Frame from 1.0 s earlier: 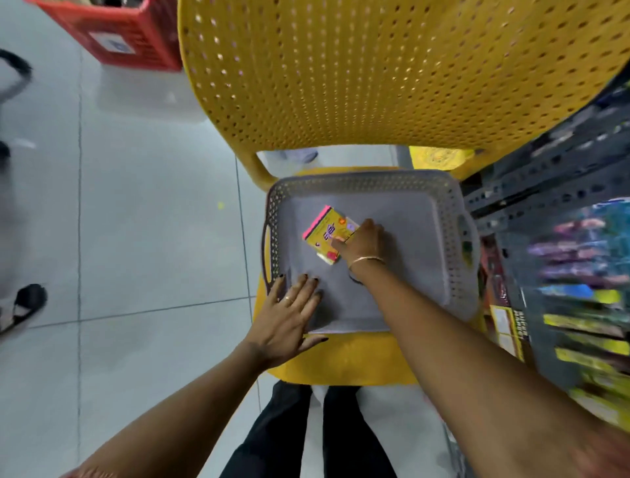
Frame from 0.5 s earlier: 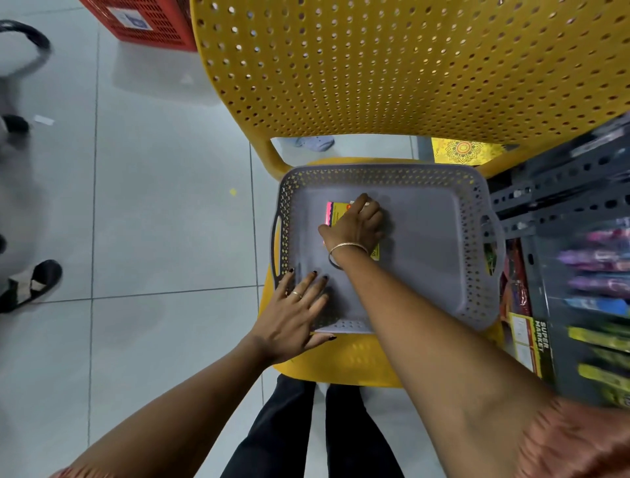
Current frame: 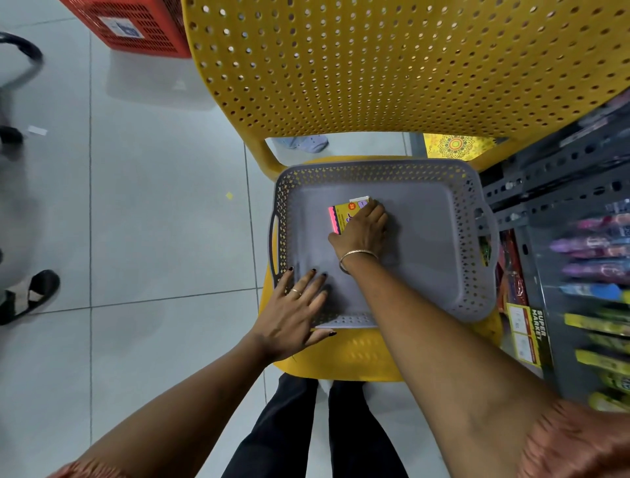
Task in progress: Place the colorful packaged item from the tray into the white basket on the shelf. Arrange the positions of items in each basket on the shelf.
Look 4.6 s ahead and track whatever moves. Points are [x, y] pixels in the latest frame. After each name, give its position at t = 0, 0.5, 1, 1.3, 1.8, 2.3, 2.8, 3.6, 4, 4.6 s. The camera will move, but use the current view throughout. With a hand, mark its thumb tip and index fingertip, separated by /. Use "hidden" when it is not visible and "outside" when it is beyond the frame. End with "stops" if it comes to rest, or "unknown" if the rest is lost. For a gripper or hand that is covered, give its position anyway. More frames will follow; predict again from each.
yellow and pink sticky note pack: [350, 216] [434, 187] hidden hidden hidden hidden hidden hidden hidden hidden
left hand: [334, 324]/[316, 292] [361, 317]/[338, 267] outside unknown
right hand: [332, 232]/[377, 198] [415, 219]/[484, 157] unknown

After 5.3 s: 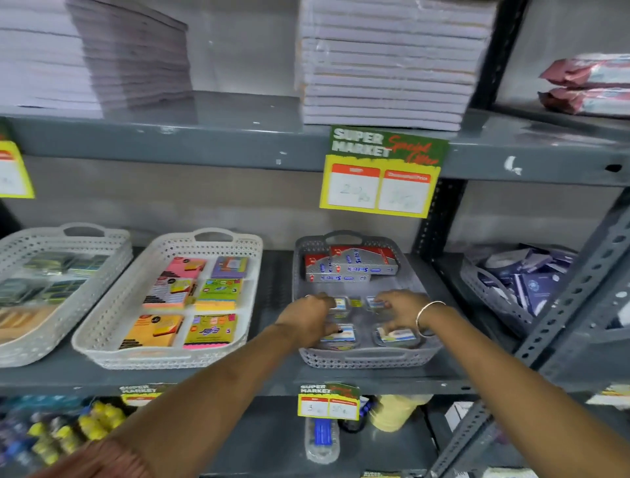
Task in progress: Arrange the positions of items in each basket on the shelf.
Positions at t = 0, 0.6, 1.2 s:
left hand: [333, 322]/[328, 303] [36, 284]/[35, 260] outside
right hand: [375, 324]/[371, 298] [124, 278]/[122, 266] [16, 342]/[24, 306]

